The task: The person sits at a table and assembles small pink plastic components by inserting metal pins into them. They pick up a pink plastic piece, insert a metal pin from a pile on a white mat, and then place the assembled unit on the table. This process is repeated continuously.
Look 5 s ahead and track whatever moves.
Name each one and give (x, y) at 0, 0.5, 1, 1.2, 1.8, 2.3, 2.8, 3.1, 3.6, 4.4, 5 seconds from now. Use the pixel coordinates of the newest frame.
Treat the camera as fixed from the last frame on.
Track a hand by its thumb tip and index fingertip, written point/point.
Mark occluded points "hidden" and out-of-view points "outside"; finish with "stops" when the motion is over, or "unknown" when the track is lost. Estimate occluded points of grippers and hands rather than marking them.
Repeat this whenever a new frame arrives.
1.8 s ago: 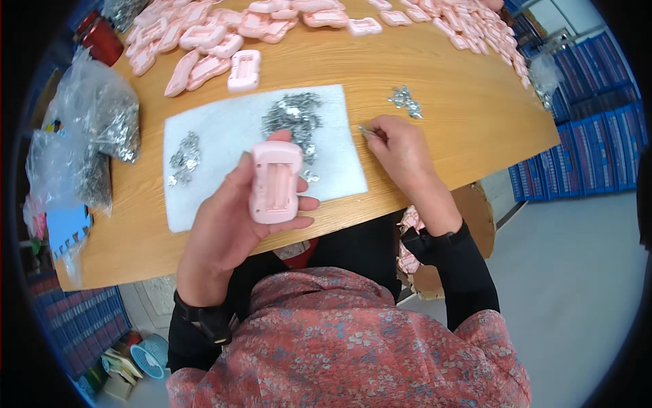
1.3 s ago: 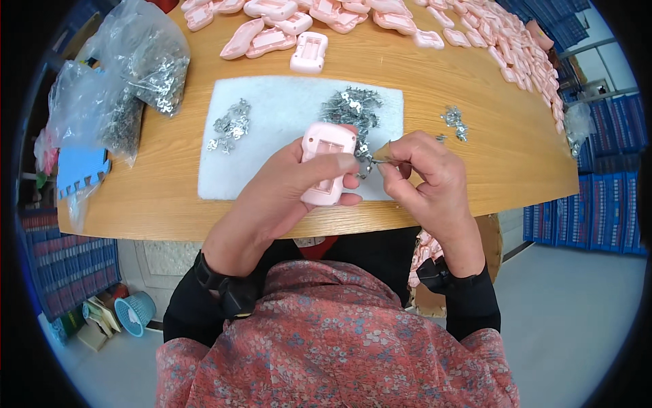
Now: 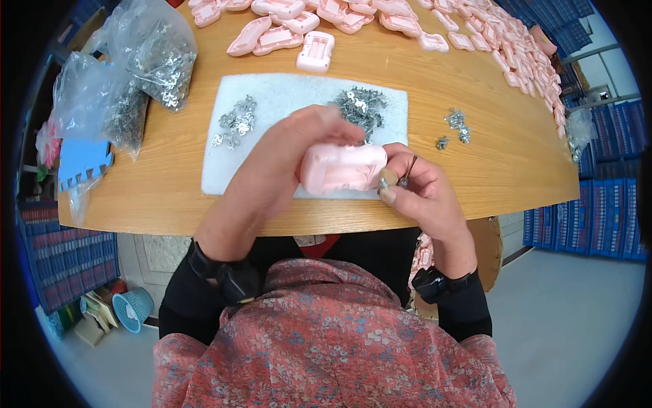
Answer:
pink plastic battery housing: (343, 169) (342, 180) (350, 184) (348, 183) (347, 185) (357, 195) (330, 177) (329, 177) (375, 195) (293, 199) (291, 186)
small thin metal hand tool: (409, 170) (402, 170) (368, 165) (395, 169) (390, 156) (402, 163) (404, 179) (358, 217) (423, 218) (367, 172) (390, 163)
small metal spring contact: (383, 185) (371, 164) (359, 166) (364, 165) (363, 166) hidden hidden hidden hidden hidden hidden
left hand: (323, 109)/(353, 118) (339, 147)/(368, 151) (346, 158)/(365, 153) (343, 155)/(364, 155) (340, 156)/(363, 156) (349, 180)/(361, 158) (335, 152)/(368, 153) (337, 150)/(365, 154) (339, 174)/(359, 149) (309, 183)/(321, 161) (309, 170)/(318, 149)
right hand: (383, 192)/(385, 188) (380, 174)/(383, 167) (372, 176)/(381, 169) (376, 171)/(384, 161) (374, 170)/(371, 168) (374, 178)/(381, 175) (379, 178)/(375, 162) (361, 204)/(355, 183) (389, 223)/(395, 198) (367, 177)/(369, 169) (413, 154)/(415, 146)

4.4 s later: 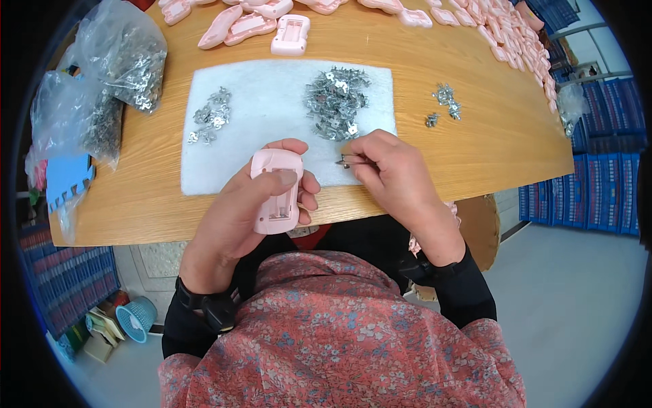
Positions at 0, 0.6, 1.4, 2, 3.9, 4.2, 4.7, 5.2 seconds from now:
pink plastic battery housing: (276, 191) (273, 177) (276, 180) (275, 176) (320, 216) (317, 210) (321, 213) (325, 214)
small thin metal hand tool: (354, 156) (378, 144) (403, 132) (409, 140) (342, 150) (349, 159) stops
small metal spring contact: hidden hidden (383, 118) (374, 133) hidden (323, 184) (323, 185) hidden
left hand: (291, 173)/(303, 148) (290, 159)/(299, 136) (293, 165)/(302, 140) (254, 128)/(309, 132) (311, 154)/(354, 190) (305, 151)/(350, 190) (309, 154)/(353, 194) (315, 156)/(355, 198)
right hand: (355, 162)/(356, 153) (402, 134)/(404, 126) (387, 132)/(391, 127) (380, 139)/(378, 137) (328, 175)/(330, 176) (328, 174)/(332, 178) (329, 178)/(330, 181) (336, 173)/(329, 174)

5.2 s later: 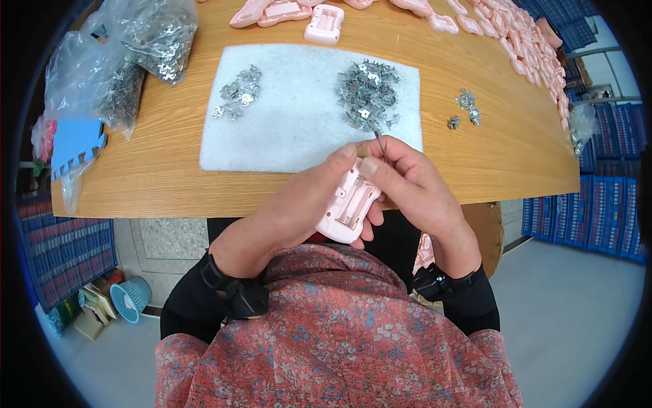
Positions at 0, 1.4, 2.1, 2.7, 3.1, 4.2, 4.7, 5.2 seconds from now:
pink plastic battery housing: (348, 202) (332, 176) (323, 180) (271, 145) (261, 180) (272, 151) (305, 155) (302, 158)
small thin metal hand tool: (382, 148) (409, 156) (428, 158) (426, 124) (317, 95) (318, 110) (340, 128) (344, 132)
left hand: (344, 143)/(378, 189) (344, 146)/(370, 155) (334, 149)/(372, 160) (266, 114)/(305, 110) (256, 163)/(285, 147) (246, 114)/(297, 108) (283, 116)/(324, 119) (280, 115)/(324, 115)
right hand: (366, 161)/(356, 163) (383, 166)/(378, 143) (395, 163)/(395, 152) (409, 119)/(414, 113) (305, 106)/(308, 92) (301, 123)/(311, 116) (329, 134)/(330, 120) (327, 142)/(336, 131)

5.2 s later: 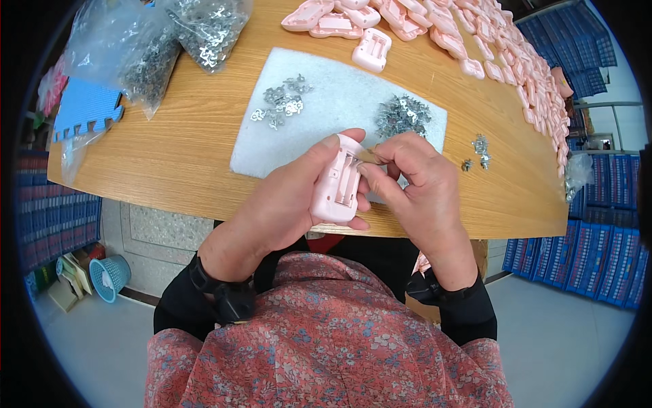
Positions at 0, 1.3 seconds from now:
pink plastic battery housing: (338, 181) (371, 142)
small thin metal hand tool: (384, 164) (395, 175)
left hand: (328, 136)/(363, 142) (370, 148)/(379, 112)
right hand: (367, 171)/(377, 162) (387, 149)/(364, 141)

